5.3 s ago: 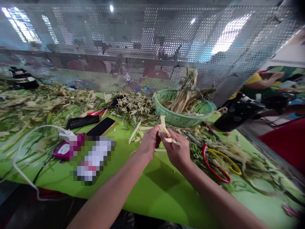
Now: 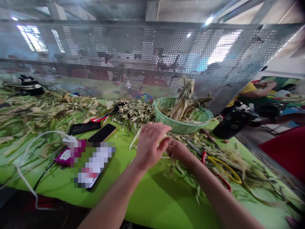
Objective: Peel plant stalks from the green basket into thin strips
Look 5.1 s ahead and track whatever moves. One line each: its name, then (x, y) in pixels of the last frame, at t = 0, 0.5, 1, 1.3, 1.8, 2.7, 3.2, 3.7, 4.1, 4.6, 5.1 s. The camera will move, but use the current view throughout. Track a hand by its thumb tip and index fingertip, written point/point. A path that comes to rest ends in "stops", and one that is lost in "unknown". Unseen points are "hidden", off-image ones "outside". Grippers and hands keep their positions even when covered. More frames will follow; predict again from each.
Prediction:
bunch of pale dried stalk strips: (168, 137) (170, 134) (162, 127) (168, 132) (167, 134) (167, 136) (166, 133) (169, 132) stops
left hand: (168, 137)/(171, 129) (161, 133)/(159, 142) (163, 134)/(162, 135) (167, 138)/(168, 139) (167, 139)/(169, 141) (171, 142)/(171, 143) (167, 141)/(170, 142) (167, 137)/(168, 140) (165, 136)/(165, 140) (159, 133)/(161, 130) (164, 137)/(164, 139)
right hand: (161, 143)/(169, 152) (174, 132)/(174, 130) (169, 133)/(166, 134) (170, 133)/(169, 137) (170, 134)/(169, 136) (169, 133)/(172, 137) (169, 133)/(170, 137) (170, 135)/(172, 134) (172, 133)/(174, 134) (172, 133)/(174, 136) (168, 136)/(168, 136)

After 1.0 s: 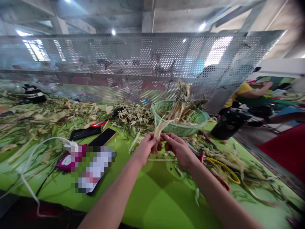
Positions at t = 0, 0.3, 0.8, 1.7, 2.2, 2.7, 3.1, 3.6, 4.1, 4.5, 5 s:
bunch of pale dried stalk strips: (159, 130) (165, 135) (165, 137) (164, 139) (163, 136) stops
left hand: (160, 137)/(159, 138) (164, 141)/(166, 142) (164, 141)/(166, 144) (168, 144)/(168, 146) (164, 144)/(167, 145) (164, 140)/(166, 143) (162, 139)/(162, 143) (156, 136)/(158, 133) (161, 140)/(162, 142) (161, 141)/(162, 143) (167, 146)/(168, 143)
right hand: (165, 136)/(163, 137) (166, 136)/(166, 140) (166, 136)/(166, 139) (166, 136)/(169, 140) (165, 136)/(167, 140) (167, 137)/(169, 137) (169, 136)/(171, 137) (169, 136)/(171, 138) (165, 139)/(165, 139) (170, 135)/(169, 135) (162, 139)/(163, 138)

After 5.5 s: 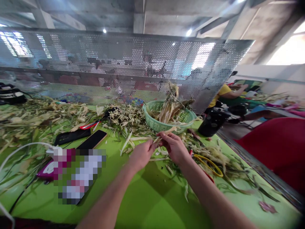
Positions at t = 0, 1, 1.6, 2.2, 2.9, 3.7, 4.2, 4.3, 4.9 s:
bunch of pale dried stalk strips: (159, 138) (154, 152) (154, 154) (143, 181) (149, 185) (152, 185) (156, 189) (158, 185) (158, 185)
left hand: (156, 144)/(158, 149) (152, 156)/(148, 164) (137, 169)/(145, 167) (150, 176)/(157, 183) (151, 187)/(163, 204) (155, 182)/(163, 196) (154, 182)/(160, 199) (153, 185)/(160, 199) (154, 196)/(157, 210)
right hand: (161, 133)/(160, 136) (161, 159)/(152, 152) (166, 168)/(167, 180) (163, 174)/(160, 170) (156, 166)/(152, 156) (159, 172)/(157, 164) (160, 168)/(159, 170) (164, 164)/(163, 164) (166, 160)/(165, 158)

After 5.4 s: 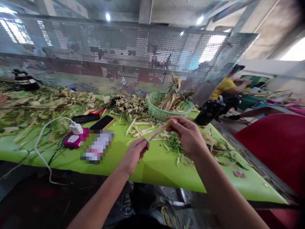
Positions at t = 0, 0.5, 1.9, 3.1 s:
bunch of pale dried stalk strips: (154, 135) (141, 113) (156, 115) (134, 105)
left hand: (148, 141)/(147, 148) (139, 121)/(138, 127) (152, 125)/(154, 130) (132, 114)/(132, 120)
right hand: (172, 120)/(168, 117) (179, 145)/(176, 145) (156, 131)/(152, 121) (181, 126)/(179, 121)

